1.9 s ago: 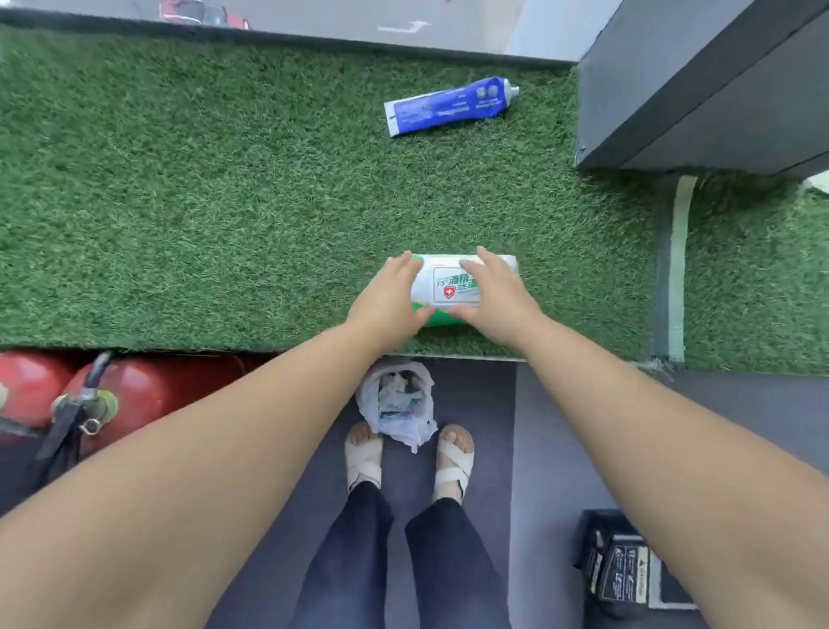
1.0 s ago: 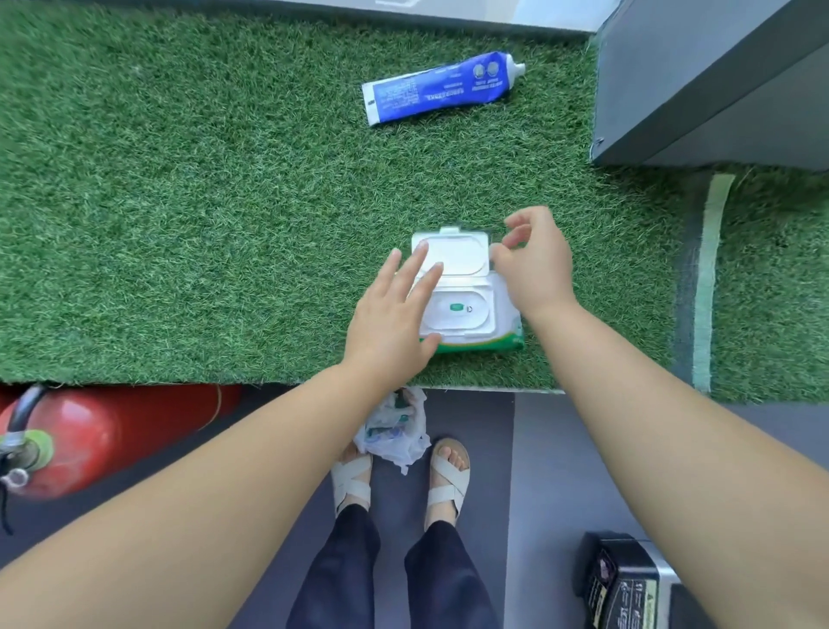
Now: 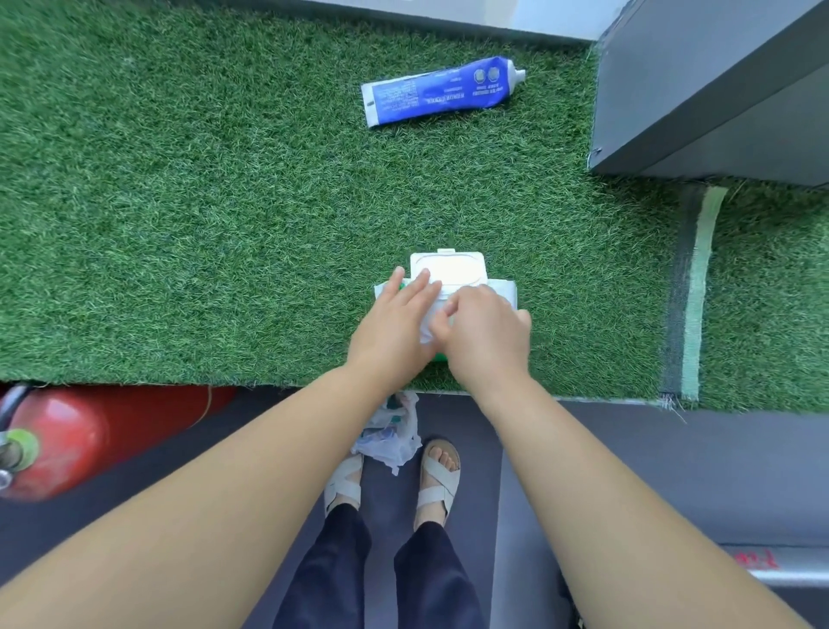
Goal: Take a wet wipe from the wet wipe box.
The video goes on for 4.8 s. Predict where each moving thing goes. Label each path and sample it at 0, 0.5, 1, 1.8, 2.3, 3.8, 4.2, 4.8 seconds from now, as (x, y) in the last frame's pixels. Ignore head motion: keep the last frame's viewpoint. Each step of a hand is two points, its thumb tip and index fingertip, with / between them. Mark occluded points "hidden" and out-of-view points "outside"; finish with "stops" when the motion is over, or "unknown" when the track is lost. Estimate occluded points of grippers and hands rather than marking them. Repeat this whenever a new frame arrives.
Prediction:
white wet wipe: hidden hidden hidden hidden hidden (538, 285) (559, 338) (585, 366)
left hand: (444, 326)/(437, 272) (424, 306)/(418, 312) (426, 312)/(417, 321) (426, 311)/(419, 317) (425, 310)/(419, 316) (433, 310)/(422, 314) (473, 369)/(469, 310) (446, 355)/(455, 308)
right hand: (448, 300)/(450, 304) (464, 305)/(465, 302) (449, 341)/(457, 332) (446, 322)/(449, 306) (451, 313)/(460, 304) (559, 234)/(551, 231) (519, 258)/(531, 298) (504, 360)/(478, 334)

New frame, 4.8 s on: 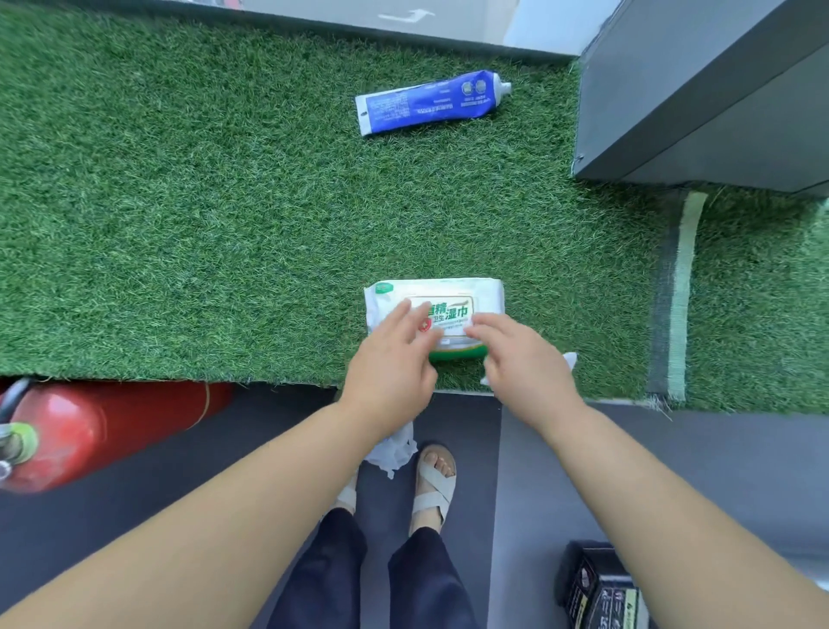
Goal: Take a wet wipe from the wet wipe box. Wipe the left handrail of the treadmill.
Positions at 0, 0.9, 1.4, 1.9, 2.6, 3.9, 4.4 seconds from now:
white and green wet wipe pack with flip lid: (437, 316) (519, 615) hidden hidden hidden hidden hidden
white wet wipe: (567, 362) outside hidden hidden hidden hidden hidden
left hand: (432, 350)/(442, 306) outside unknown

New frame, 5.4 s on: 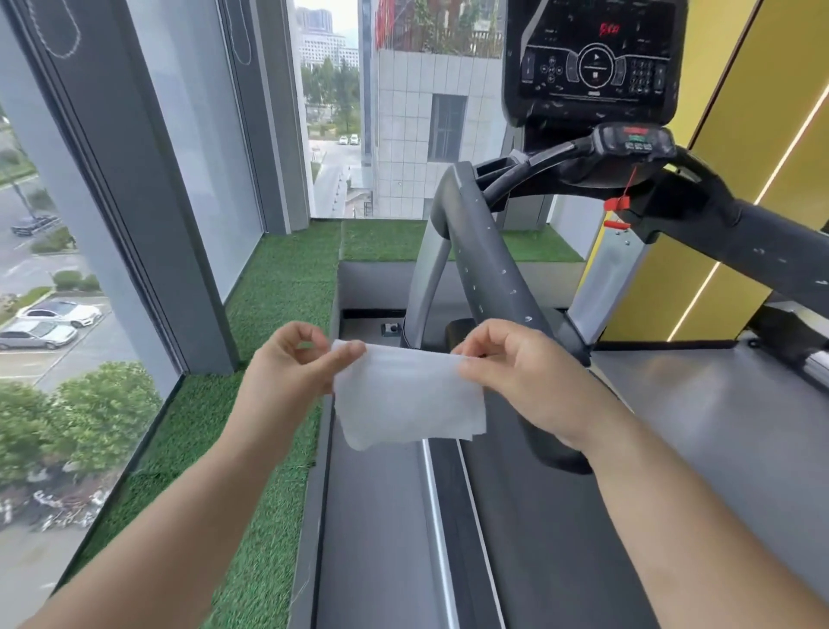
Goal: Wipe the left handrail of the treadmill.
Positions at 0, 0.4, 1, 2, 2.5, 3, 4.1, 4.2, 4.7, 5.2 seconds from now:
white wet wipe: (408, 396) (481, 402) (444, 336) (442, 368) (517, 412) (530, 412) (514, 414) (515, 409) (515, 390) (521, 398)
left hand: (365, 338)/(339, 345) (486, 385)/(490, 378) (413, 324)/(431, 327) (437, 347)/(455, 345) (562, 435)/(526, 399) (538, 421)/(534, 389) (536, 420)/(510, 396) (541, 416)/(514, 391) (555, 408)/(525, 376) (566, 429)/(534, 389)
right hand: (448, 362)/(460, 366) (491, 312)/(494, 322) (470, 334)/(454, 331) (551, 367)/(557, 342) (556, 372)/(560, 352) (554, 371)/(559, 355) (557, 373)/(561, 352) (559, 372)/(561, 353) (563, 379)/(561, 353) (568, 368)/(561, 351)

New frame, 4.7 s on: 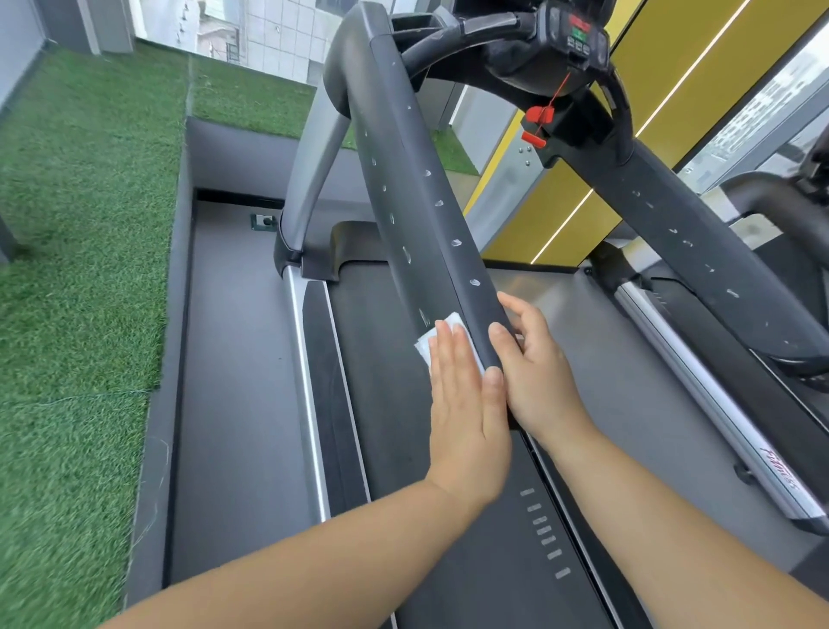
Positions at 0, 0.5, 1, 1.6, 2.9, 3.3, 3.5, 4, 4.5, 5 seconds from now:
white wet wipe: (443, 337) (450, 348) (434, 340) (414, 327) (433, 300) (435, 293) (440, 315) (422, 301) (421, 318) (407, 294)
left hand: (493, 365)/(454, 318) (503, 392)/(464, 336) (466, 355)/(434, 320) (435, 318)/(416, 314) (471, 323)/(439, 283) (473, 312)/(442, 272) (480, 342)/(449, 301) (455, 315)/(426, 280) (449, 324)/(418, 297) (432, 288)/(406, 274)
right hand: (494, 323)/(494, 289) (504, 312)/(495, 288) (498, 313)/(495, 289) (494, 318)/(494, 289) (492, 327)/(493, 292) (482, 312)/(496, 283) (472, 271)/(486, 252) (464, 269)/(474, 259) stops

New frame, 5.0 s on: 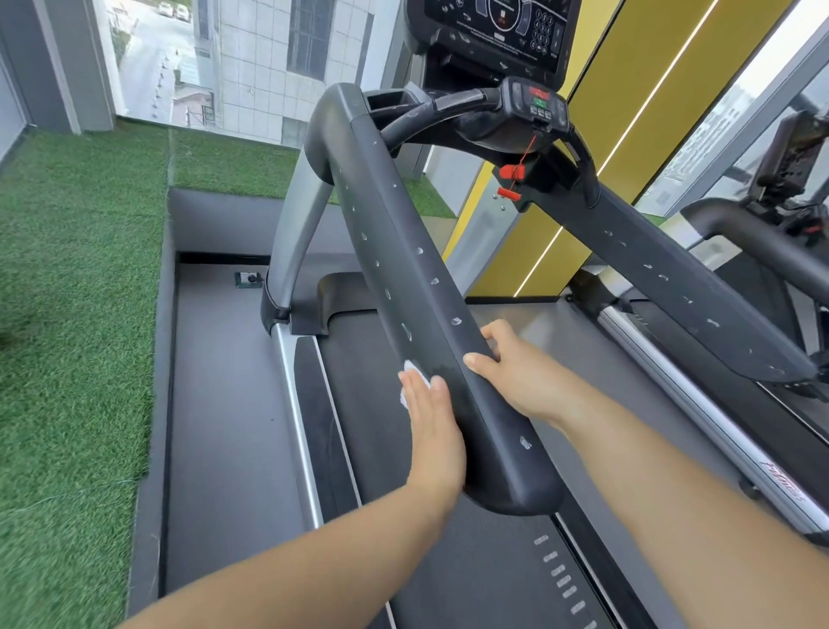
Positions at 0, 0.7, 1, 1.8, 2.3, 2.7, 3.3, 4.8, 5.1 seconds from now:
white wet wipe: (412, 377) (426, 361) (432, 364) (408, 357) (409, 374) (408, 372) (420, 366) (413, 342) (405, 342)
left hand: (438, 373)/(408, 354) (471, 394)/(438, 346) (487, 401)/(448, 351) (435, 357)/(407, 335) (433, 372)/(404, 352) (434, 372)/(403, 349) (462, 388)/(432, 345) (454, 365)/(423, 328) (437, 352)/(410, 327)
right hand: (465, 347)/(473, 335) (467, 348)/(468, 336) (467, 348)/(467, 338) (468, 347)/(468, 336) (468, 349)/(471, 333) (468, 351)/(472, 331) (469, 347)/(469, 336) (426, 297)/(442, 268) (426, 297)/(442, 265)

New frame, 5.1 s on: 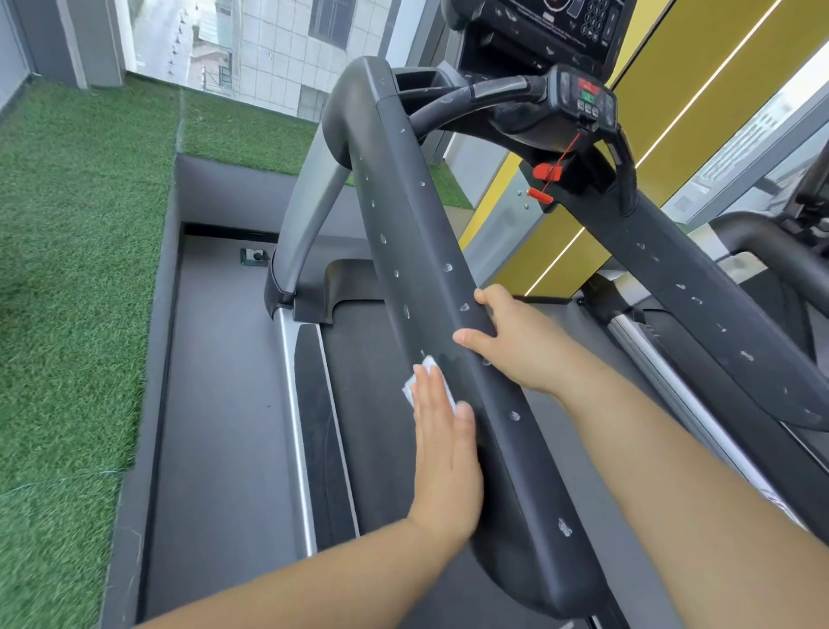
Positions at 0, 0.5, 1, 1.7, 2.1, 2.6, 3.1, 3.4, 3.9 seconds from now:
white wet wipe: (425, 379) (416, 372) (409, 372) (419, 356) (428, 344) (427, 340) (425, 360) (416, 352) (404, 346)
left hand: (463, 396)/(432, 359) (447, 384)/(418, 351) (438, 367)/(409, 348) (457, 377)/(425, 337) (474, 378)/(441, 328) (472, 369)/(442, 322) (466, 390)/(435, 344) (450, 371)/(418, 331) (430, 350)/(403, 325)

